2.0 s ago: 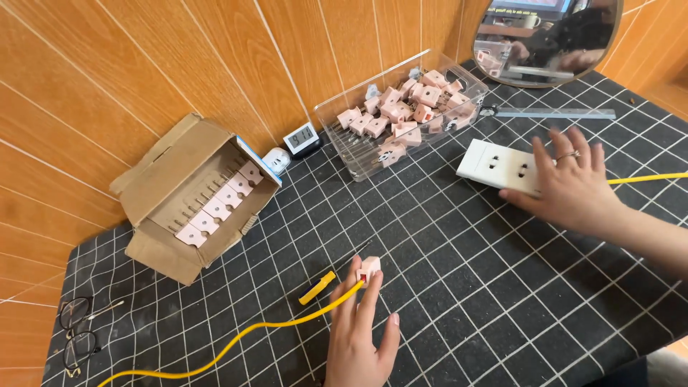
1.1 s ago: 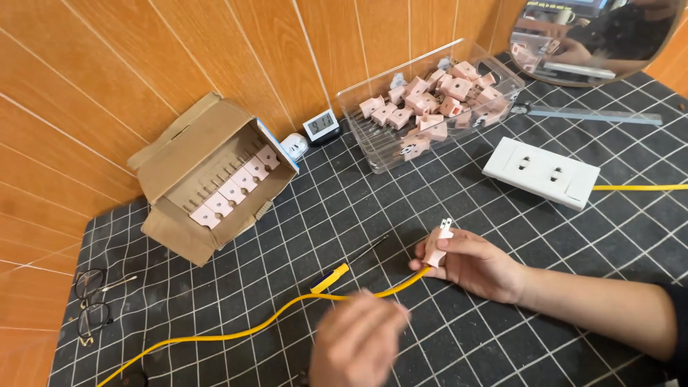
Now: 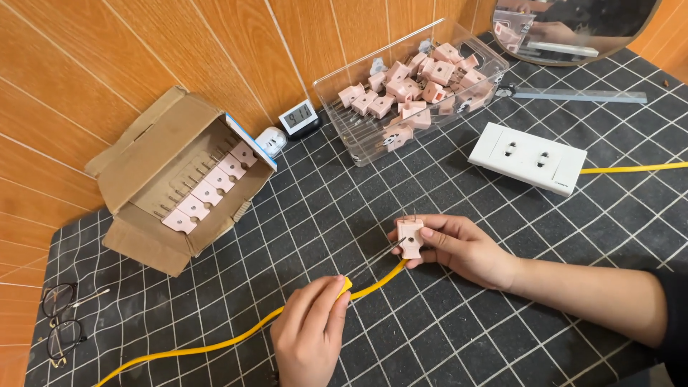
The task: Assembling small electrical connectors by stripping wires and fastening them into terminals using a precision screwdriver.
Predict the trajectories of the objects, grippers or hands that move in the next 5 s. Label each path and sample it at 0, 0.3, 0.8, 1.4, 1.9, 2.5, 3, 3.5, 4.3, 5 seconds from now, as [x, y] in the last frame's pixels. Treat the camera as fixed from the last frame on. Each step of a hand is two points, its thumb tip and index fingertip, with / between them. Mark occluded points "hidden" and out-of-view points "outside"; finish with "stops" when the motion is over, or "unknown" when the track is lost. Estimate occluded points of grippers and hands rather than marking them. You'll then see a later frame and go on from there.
left hand: [347, 292]/[341, 277] [351, 292]/[353, 282] [349, 304]/[360, 284] [344, 299]/[355, 276] [335, 293]/[343, 273] [354, 299]/[344, 266] [345, 296]/[354, 272] [337, 292]/[340, 271] [338, 294]/[346, 276] [348, 295]/[352, 279]
right hand: [422, 231]/[395, 222] [420, 235]/[392, 226] [419, 239]/[391, 228] [416, 245]/[399, 224] [414, 251]/[398, 234] [413, 248]/[398, 229] [414, 246]/[400, 232] [412, 255]/[400, 236] [412, 262]/[401, 234] [412, 255]/[402, 231]

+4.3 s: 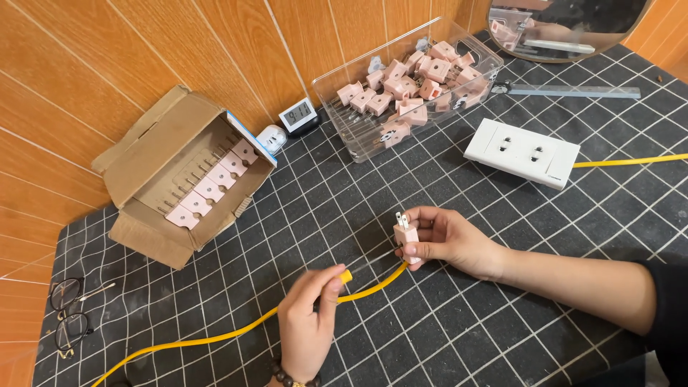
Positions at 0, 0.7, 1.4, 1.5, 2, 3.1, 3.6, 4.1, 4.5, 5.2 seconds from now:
left hand: [336, 283]/[344, 266] [346, 284]/[350, 269] [345, 284]/[346, 273] [346, 285]/[345, 271] [353, 288]/[353, 274] [349, 286]/[349, 274] [341, 290]/[344, 270] [352, 289]/[351, 277] [345, 293]/[355, 275] [346, 285]/[341, 261]
right hand: [409, 253]/[398, 227] [409, 246]/[399, 223] [404, 236]/[391, 229] [404, 232]/[391, 226] [405, 229]/[392, 223] [413, 230]/[386, 217] [411, 233]/[387, 217] [413, 228]/[385, 219] [411, 233]/[389, 216] [409, 237]/[390, 218]

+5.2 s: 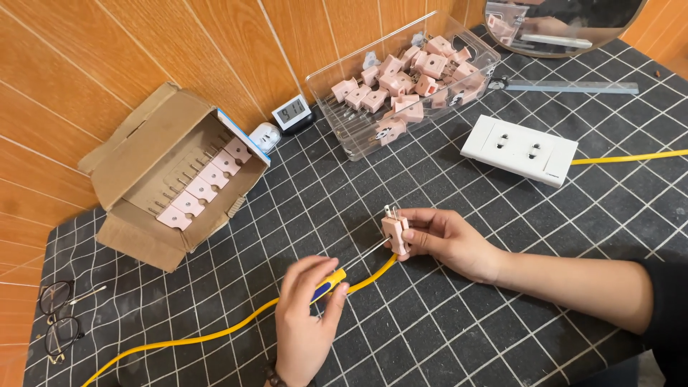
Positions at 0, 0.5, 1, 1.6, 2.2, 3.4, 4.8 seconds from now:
yellow cable: [234, 328] [237, 324] [247, 321] [251, 319] [253, 322] [262, 328] [255, 321]
yellow-handled screwdriver: [334, 279] [332, 277] [363, 325] [347, 320] [348, 323] [364, 336] [341, 281]
pink plug housing: [399, 235] [408, 236] [407, 243] [393, 210] [377, 192] stops
pink plug cover half: hidden [400, 238] [381, 254] [381, 254] [377, 218] [416, 173] [416, 173]
metal plug prong: hidden hidden hidden [356, 216] [357, 218] [393, 230] [387, 229]
left hand: [342, 285]/[337, 260] [328, 283]/[330, 266] [377, 295]/[369, 287] [361, 289]/[353, 281] [361, 289]/[355, 284] [380, 304]/[373, 297] [341, 283]/[345, 265]
right hand: [405, 235]/[387, 216] [409, 233]/[404, 217] [400, 240]/[388, 229] [397, 251]/[390, 194] [399, 260]/[373, 229] [408, 240]/[396, 244] [410, 237]/[401, 232]

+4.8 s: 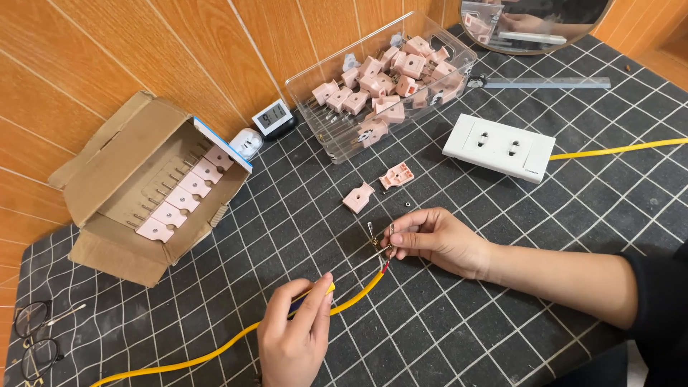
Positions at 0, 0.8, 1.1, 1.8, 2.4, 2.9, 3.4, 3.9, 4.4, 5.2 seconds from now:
yellow-handled screwdriver: [325, 290] [320, 294] [324, 297] [356, 321] [358, 326] [325, 299] [320, 294] [327, 293] [324, 298] [345, 314]
metal plug prong: [388, 243] [388, 250] [386, 250] [388, 246] [380, 227] stops
metal plug prong: [371, 233] [379, 239] [378, 238] [373, 241] [377, 248] [388, 248] [387, 245] [391, 246] [389, 249] [389, 241]
left hand: [326, 293]/[328, 274] [331, 300]/[321, 278] [317, 291]/[323, 283] [359, 316]/[357, 305] [369, 312]/[361, 308] [337, 300]/[327, 282] [325, 292]/[325, 279] [327, 301]/[329, 280] [314, 294]/[326, 285] [355, 304]/[349, 297]
right hand: [395, 241]/[385, 235] [389, 256]/[382, 250] [389, 251]/[384, 246] [392, 245]/[385, 242] [390, 253]/[373, 249] [391, 248]/[383, 249] [393, 245]/[386, 243] [395, 246]/[390, 245] [392, 252]/[387, 250] [393, 240]/[389, 240]

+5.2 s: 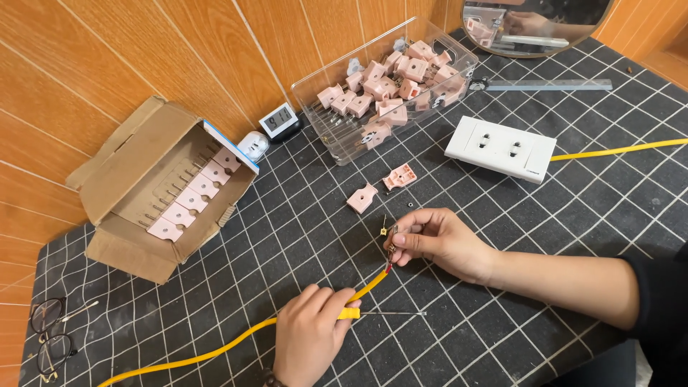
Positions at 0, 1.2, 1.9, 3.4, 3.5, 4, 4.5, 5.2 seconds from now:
yellow cable: [247, 332] [242, 329] [193, 273] stops
yellow-handled screwdriver: [348, 313] [345, 311] [374, 342] [334, 328] [330, 325] [338, 322] [340, 320] [334, 284]
pink plug housing: [362, 198] [362, 198] [362, 198] [376, 290] [377, 294] [378, 294] [378, 297] [391, 240]
metal plug prong: [391, 242] [392, 245] hidden [359, 288] [359, 289] [370, 295] [370, 296] [373, 235]
left hand: [358, 303]/[353, 296] [352, 296]/[346, 289] [376, 310]/[388, 297] [348, 299]/[348, 286] [347, 297]/[351, 287] [354, 297]/[360, 292] [349, 293]/[358, 290] [338, 298]/[340, 283]
right hand: [396, 241]/[391, 241] [392, 244]/[391, 250] [393, 311]/[384, 310] [374, 309]/[367, 306] [374, 314]/[372, 314] [374, 312]/[372, 315] [372, 306]/[377, 315] [375, 248]/[370, 247]

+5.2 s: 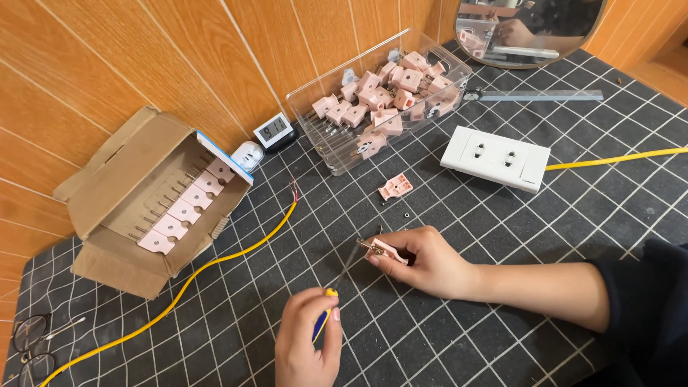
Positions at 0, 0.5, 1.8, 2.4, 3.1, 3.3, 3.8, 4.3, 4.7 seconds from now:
yellow-handled screwdriver: [329, 298] [334, 318] [326, 312] [325, 307] [325, 306] [327, 307] [311, 291] [325, 297] [318, 302]
pink plug housing: [387, 252] [387, 243] [388, 244] [387, 247] [388, 249] [387, 250] [392, 212] [382, 239] [384, 231]
metal plug prong: [369, 246] [370, 236] [369, 237] [368, 238] [368, 240] [369, 241] [386, 204] [375, 231] [378, 223]
left hand: [333, 312]/[335, 297] [338, 323]/[334, 306] [332, 316]/[325, 301] [329, 311]/[331, 297] [314, 314]/[311, 283] [324, 313]/[326, 298] [313, 302]/[311, 280] [335, 302]/[334, 287] [336, 305]/[332, 306]
right hand: [371, 260]/[365, 259] [373, 253]/[364, 238] [377, 252]/[368, 241] [376, 257]/[368, 231] [378, 258]/[371, 233] [379, 260]/[372, 234] [382, 215]/[385, 230] [373, 243]/[383, 255] [375, 234]/[381, 247]

